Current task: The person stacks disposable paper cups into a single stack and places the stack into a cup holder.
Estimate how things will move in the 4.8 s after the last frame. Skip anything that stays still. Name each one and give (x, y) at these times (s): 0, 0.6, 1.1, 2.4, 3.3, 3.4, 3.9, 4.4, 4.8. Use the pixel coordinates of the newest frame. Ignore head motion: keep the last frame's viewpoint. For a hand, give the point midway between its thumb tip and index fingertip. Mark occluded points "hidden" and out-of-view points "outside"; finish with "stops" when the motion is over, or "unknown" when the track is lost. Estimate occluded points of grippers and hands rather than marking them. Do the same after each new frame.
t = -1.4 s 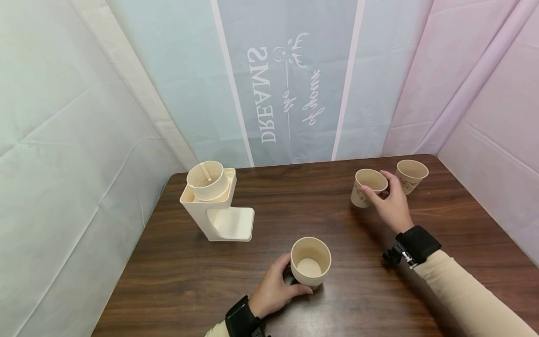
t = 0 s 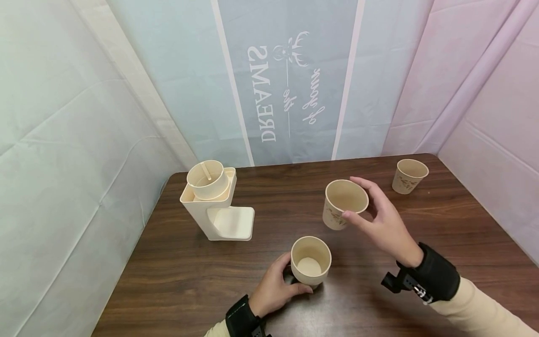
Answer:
beige printed paper cup: (344, 204) (331, 218) (318, 236) (311, 249) (310, 255) stops
stack of beige paper cups: (311, 262) (311, 263) (309, 270) hidden (308, 276) (308, 276) (308, 276) (310, 266) (310, 265)
right hand: (354, 196) (338, 215) (324, 233) (316, 248) (314, 253) stops

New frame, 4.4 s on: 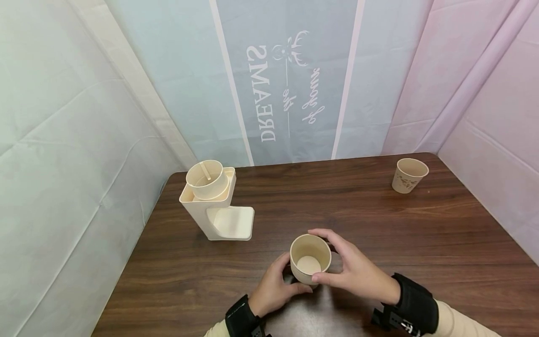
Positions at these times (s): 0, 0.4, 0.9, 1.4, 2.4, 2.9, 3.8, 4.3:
right hand: (313, 256) (314, 257) (314, 256) (314, 256) (331, 235) (358, 203) (403, 154) (418, 146)

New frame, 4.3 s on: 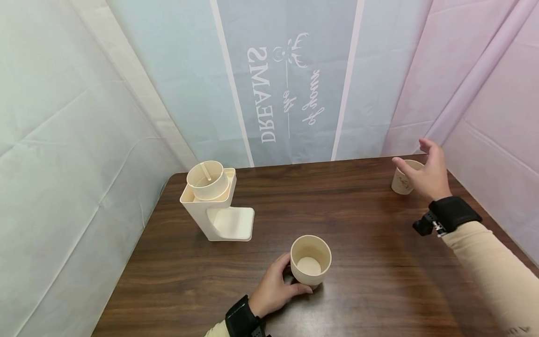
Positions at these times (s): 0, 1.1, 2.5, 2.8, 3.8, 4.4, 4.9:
beige printed paper cup: (407, 177) (407, 175) (397, 179) (397, 180) (385, 182) (380, 185) (374, 190)
right hand: (417, 147) (420, 162) (412, 168) (410, 167) (398, 170) (391, 175) (380, 181)

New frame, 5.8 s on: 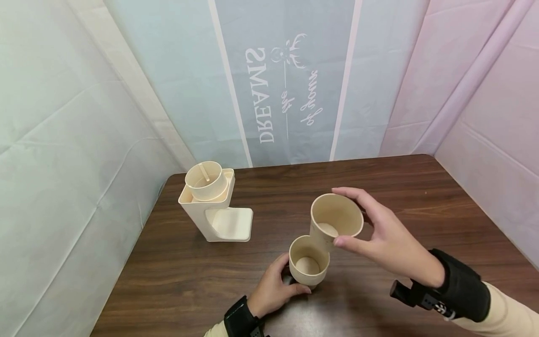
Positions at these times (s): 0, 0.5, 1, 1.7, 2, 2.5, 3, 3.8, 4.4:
beige printed paper cup: (334, 220) (318, 237) (312, 245) (310, 251) (310, 254) (309, 256) (309, 257) (309, 257) hidden
stack of beige paper cups: (308, 263) (308, 271) (307, 274) (307, 275) (307, 274) (308, 271) (309, 265) stops
right hand: (338, 218) (320, 235) (314, 243) (311, 250) (311, 253) stops

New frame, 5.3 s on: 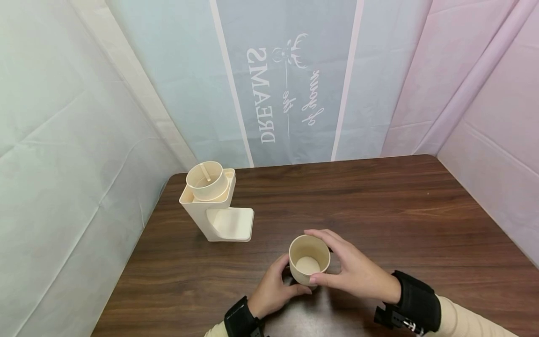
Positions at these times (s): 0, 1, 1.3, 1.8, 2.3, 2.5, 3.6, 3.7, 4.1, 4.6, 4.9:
beige printed paper cup: hidden (309, 257) (309, 258) (309, 258) (309, 259) (308, 258) (275, 216) (270, 212) (255, 192) (229, 158) hidden
stack of beige paper cups: (309, 264) (308, 263) (309, 263) (309, 262) (309, 264) (308, 264) (277, 226) (272, 222) (258, 204) (234, 173) hidden
left hand: (314, 275) (310, 272) (301, 268) (305, 274) (306, 273) (306, 272) (276, 238) (271, 234) (256, 214) (231, 184) unknown

